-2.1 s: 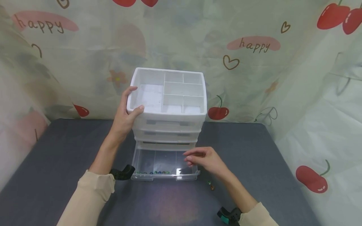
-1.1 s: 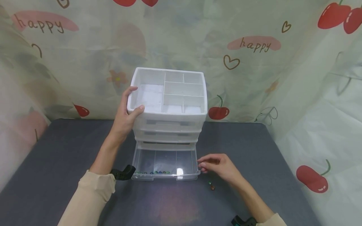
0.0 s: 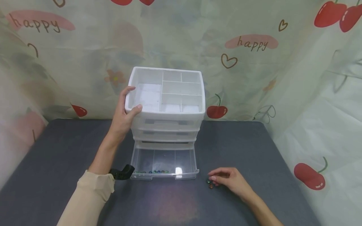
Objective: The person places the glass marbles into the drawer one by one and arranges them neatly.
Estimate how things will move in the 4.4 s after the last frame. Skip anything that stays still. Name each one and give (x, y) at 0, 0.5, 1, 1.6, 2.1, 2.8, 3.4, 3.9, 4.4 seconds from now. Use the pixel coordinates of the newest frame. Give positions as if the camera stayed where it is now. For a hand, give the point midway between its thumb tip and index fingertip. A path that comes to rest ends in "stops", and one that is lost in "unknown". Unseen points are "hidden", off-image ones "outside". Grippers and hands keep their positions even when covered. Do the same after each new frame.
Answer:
green glass marble: (209, 181) (209, 181) (207, 181) (208, 180) (209, 177) (211, 170) (206, 166) (199, 161) (191, 159)
right hand: (210, 174) (210, 175) (207, 176) (206, 177) (208, 174) (210, 169) (206, 165) (198, 159) (191, 158)

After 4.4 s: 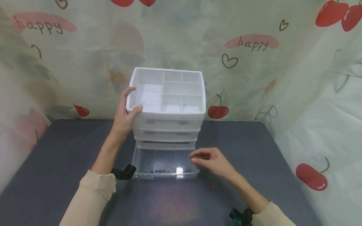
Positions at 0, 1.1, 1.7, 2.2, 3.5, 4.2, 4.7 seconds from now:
green glass marble: (192, 159) (173, 153) (166, 150) (164, 150) (165, 168) stops
right hand: (191, 158) (173, 153) (166, 149) (164, 150) (164, 154) (166, 148) (176, 149)

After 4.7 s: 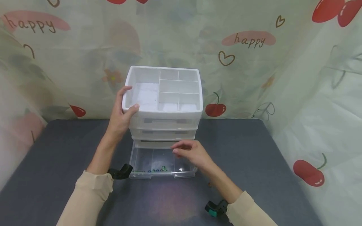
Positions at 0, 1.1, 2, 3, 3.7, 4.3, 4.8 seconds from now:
reddish-brown glass marble: (210, 184) (210, 184) (210, 184) (209, 183) (207, 182) (209, 176) (208, 174)
right hand: (173, 149) (196, 160) (206, 172) (206, 180) (205, 179) (207, 174) (207, 172)

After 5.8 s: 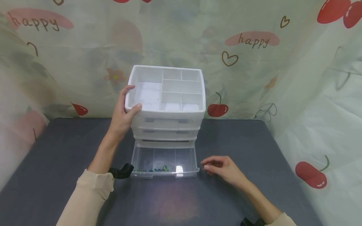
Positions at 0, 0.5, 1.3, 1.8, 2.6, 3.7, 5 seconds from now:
reddish-brown glass marble: (204, 165) (199, 161) (188, 158) (180, 155) (168, 152) (163, 152) (158, 167)
right hand: (202, 163) (198, 160) (188, 157) (180, 154) (169, 151) (163, 149) (163, 151)

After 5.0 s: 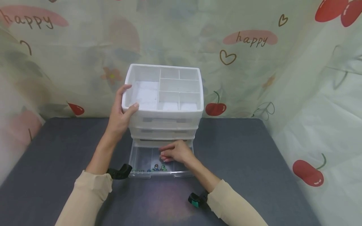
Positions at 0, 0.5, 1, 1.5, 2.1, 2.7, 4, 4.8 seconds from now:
clear plastic drawer: (163, 161) (163, 161) (163, 161) (163, 161) (163, 161) (162, 162) (163, 159) (162, 153)
right hand: (161, 151) (165, 150) (169, 156) (169, 168) (163, 178) (164, 176) (166, 166) (165, 158)

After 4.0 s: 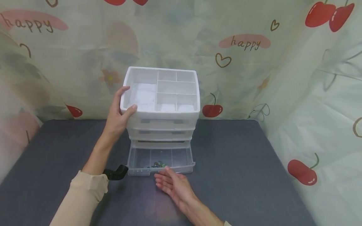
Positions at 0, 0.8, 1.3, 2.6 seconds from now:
clear plastic drawer: (161, 159) (159, 154) (161, 150) (161, 143)
right hand: (163, 167) (163, 159) (164, 154) (164, 143)

